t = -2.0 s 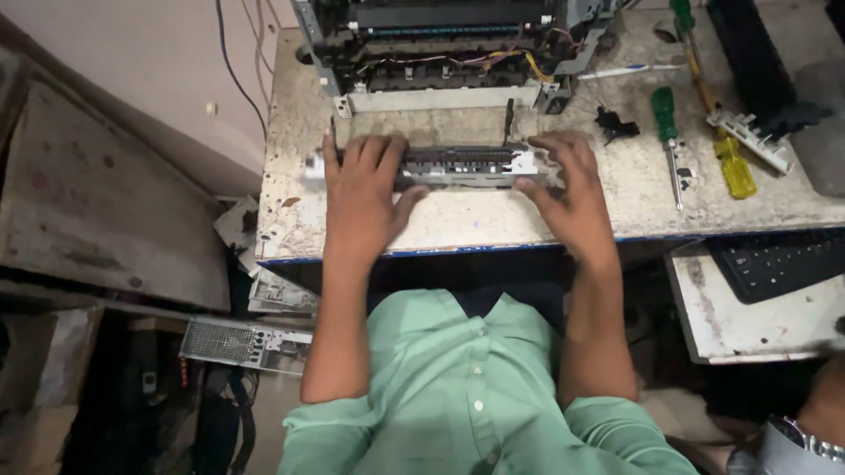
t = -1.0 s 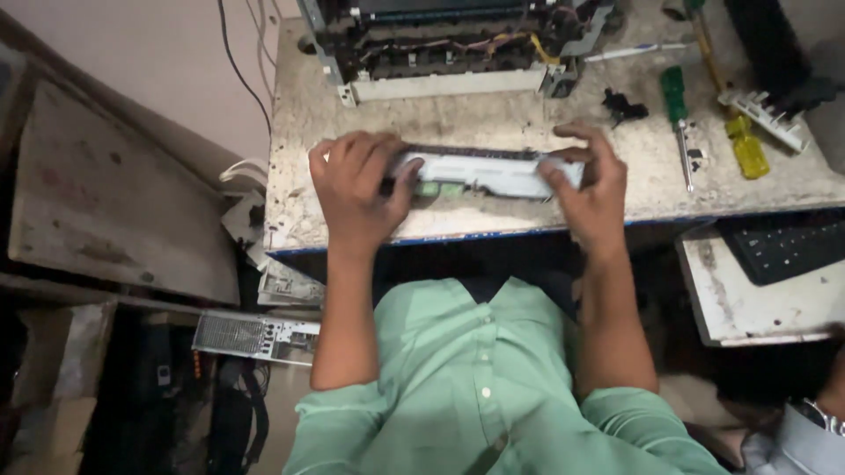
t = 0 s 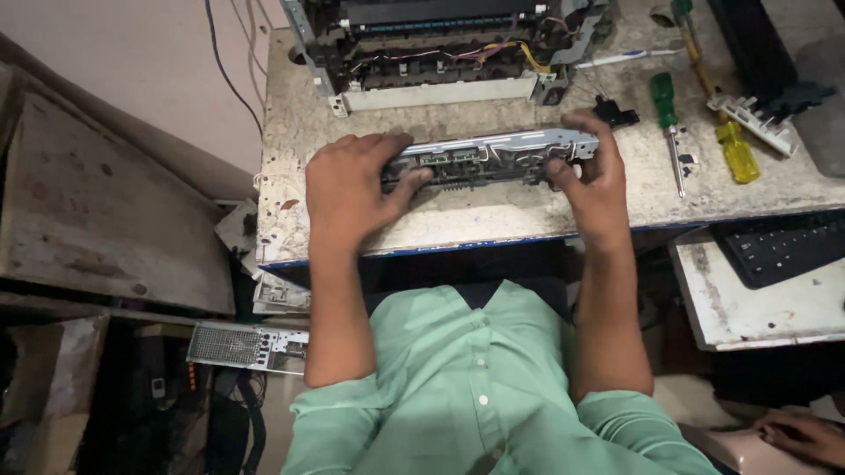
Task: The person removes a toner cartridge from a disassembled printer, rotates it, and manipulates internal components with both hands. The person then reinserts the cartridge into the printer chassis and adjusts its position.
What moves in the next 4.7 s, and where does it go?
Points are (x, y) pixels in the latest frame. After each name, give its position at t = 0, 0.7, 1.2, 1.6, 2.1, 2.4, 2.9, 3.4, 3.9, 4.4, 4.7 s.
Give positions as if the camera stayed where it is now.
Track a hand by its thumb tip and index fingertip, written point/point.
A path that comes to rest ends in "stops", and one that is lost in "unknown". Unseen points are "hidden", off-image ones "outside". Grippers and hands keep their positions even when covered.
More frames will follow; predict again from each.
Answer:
left hand: (427, 177)/(405, 146) (422, 167)/(407, 134) (420, 164)/(404, 135) (420, 156)/(405, 135) (425, 162)/(405, 135) (423, 164)/(403, 137) (434, 160)/(407, 137) stops
right hand: (549, 164)/(569, 122) (561, 147)/(583, 99) (553, 149)/(583, 102) (505, 180)/(537, 151) (456, 188)/(472, 150) (459, 192)/(473, 156) (460, 192)/(478, 162) (462, 194)/(468, 165) (451, 208)/(457, 169) stops

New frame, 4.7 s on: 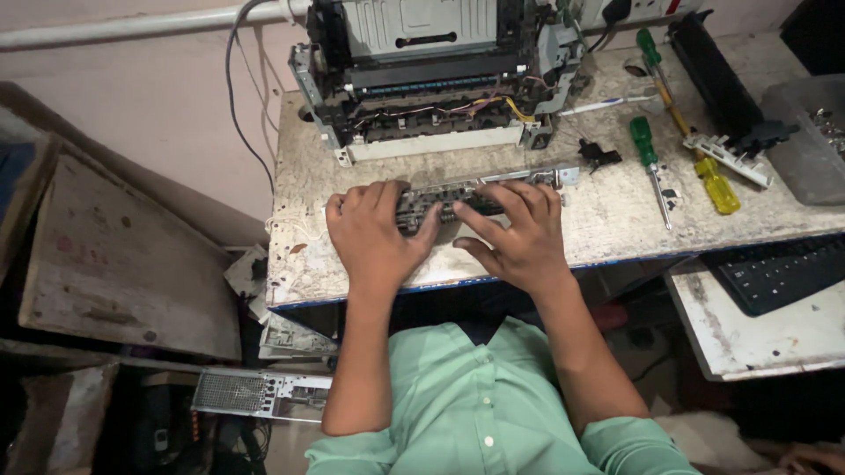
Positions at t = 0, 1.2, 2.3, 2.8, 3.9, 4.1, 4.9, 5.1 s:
left hand: (437, 207)/(405, 187) (439, 217)/(406, 188) (439, 212)/(406, 189) (434, 210)/(404, 188) (432, 214)/(405, 189) (414, 210)/(406, 183) stops
right hand: (454, 241)/(455, 206) (461, 239)/(469, 208) (466, 232)/(477, 207) (463, 229)/(473, 203) (492, 206)/(501, 183) (504, 193)/(507, 183) (494, 197)/(454, 164) (499, 208)/(460, 177)

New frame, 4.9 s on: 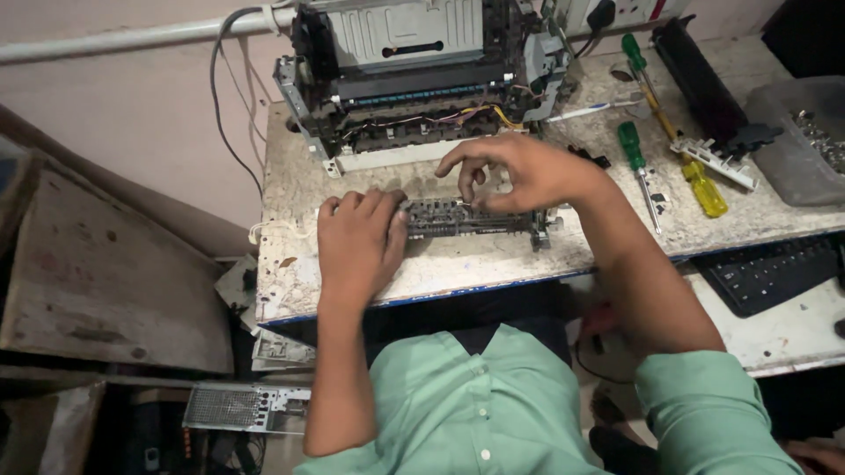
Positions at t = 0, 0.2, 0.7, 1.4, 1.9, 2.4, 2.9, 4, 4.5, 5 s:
long black and metal printer assembly (cartridge/fuser unit): (438, 216) (440, 223) (439, 235) (440, 229) stops
left hand: (403, 216)/(401, 196) (405, 213)/(405, 203) (406, 222)/(404, 215) (405, 214)/(404, 207) (410, 214)/(404, 206) (404, 212)/(399, 209) stops
right hand: (485, 204)/(444, 172) (491, 214)/(451, 185) (488, 229)/(461, 201) (483, 217)/(472, 201) (487, 215)/(459, 195) (481, 217)/(473, 188) (479, 217)/(474, 179) (480, 211)/(485, 180) (471, 215)/(472, 184) (468, 210)/(472, 179)

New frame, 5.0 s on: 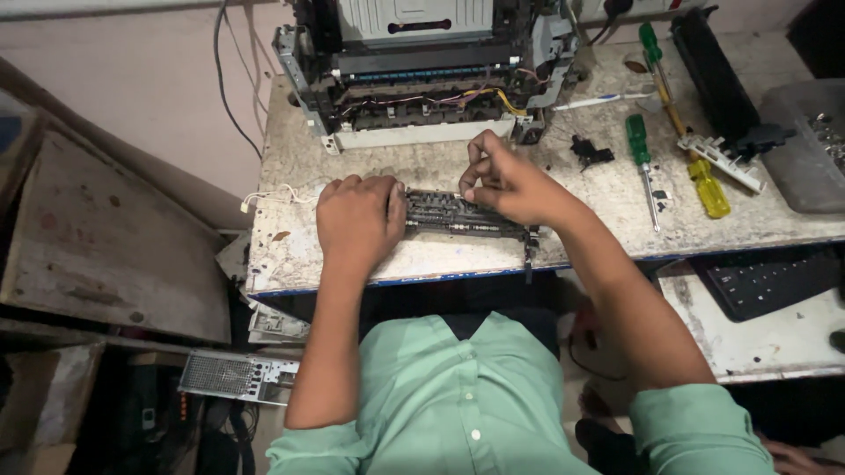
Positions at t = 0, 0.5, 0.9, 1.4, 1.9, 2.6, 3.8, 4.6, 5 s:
right hand: (467, 196)/(474, 165) (470, 194)/(474, 167) (470, 194)/(474, 166) (471, 202)/(465, 173) (484, 212)/(479, 183) (484, 215)/(478, 198) (480, 219)/(473, 207) (478, 215)/(482, 204) (479, 216)/(478, 202)

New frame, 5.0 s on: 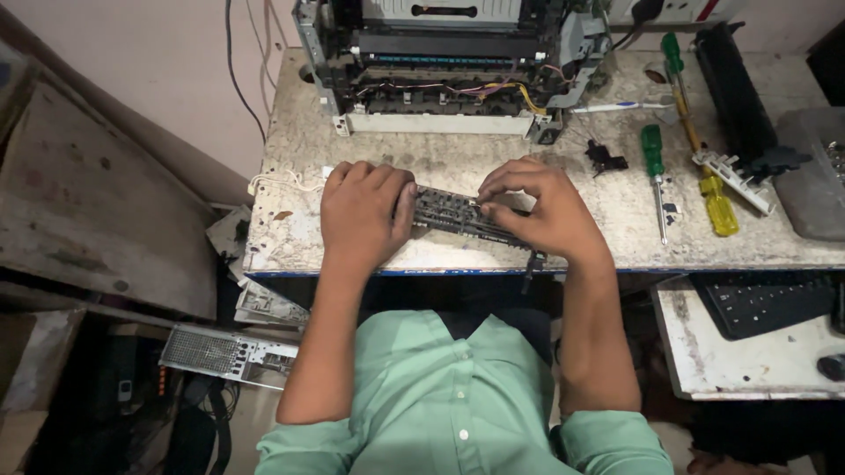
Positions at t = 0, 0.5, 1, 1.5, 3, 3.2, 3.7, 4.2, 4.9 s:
long black and metal printer assembly (cartridge/fuser unit): (440, 210) (443, 210) (443, 211) (436, 212) (434, 215) (434, 217) (435, 217) (436, 216) (436, 228)

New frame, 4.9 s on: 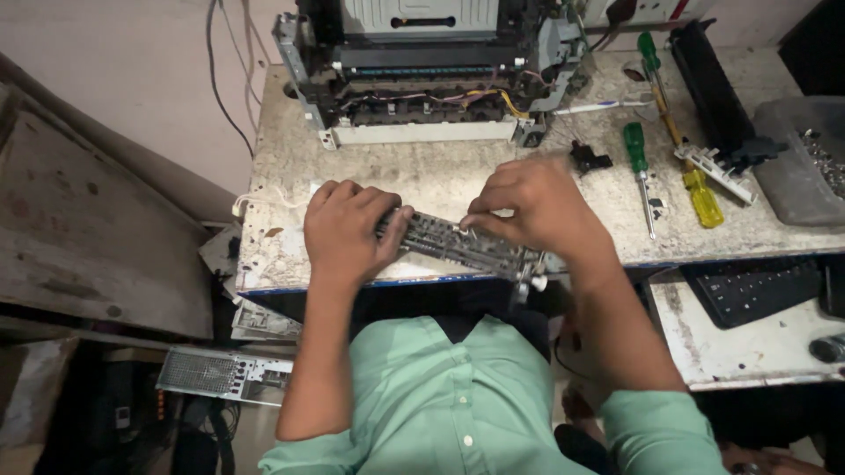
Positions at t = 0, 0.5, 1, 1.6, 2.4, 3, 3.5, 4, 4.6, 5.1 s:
long black and metal printer assembly (cartridge/fuser unit): (428, 235) (434, 247) (435, 246) (431, 242) (430, 234) (415, 198) (417, 200) (425, 201) (432, 199) (434, 198)
left hand: (407, 209)/(395, 208) (413, 209)/(400, 213) (415, 213)/(401, 215) (406, 207)/(397, 210) (384, 199)/(380, 203) (390, 194)/(370, 173) (397, 194)/(375, 175) (403, 199)/(381, 178) (425, 230)/(402, 170) (419, 222)/(409, 170)
right hand: (468, 224)/(477, 212) (476, 246)/(475, 236) (475, 244)/(481, 236) (473, 242)/(487, 237) (539, 329)/(511, 233) (501, 244)/(523, 182) (523, 209)/(531, 187) (527, 200)/(544, 193) (557, 183)/(564, 180) (522, 59)/(529, 44)

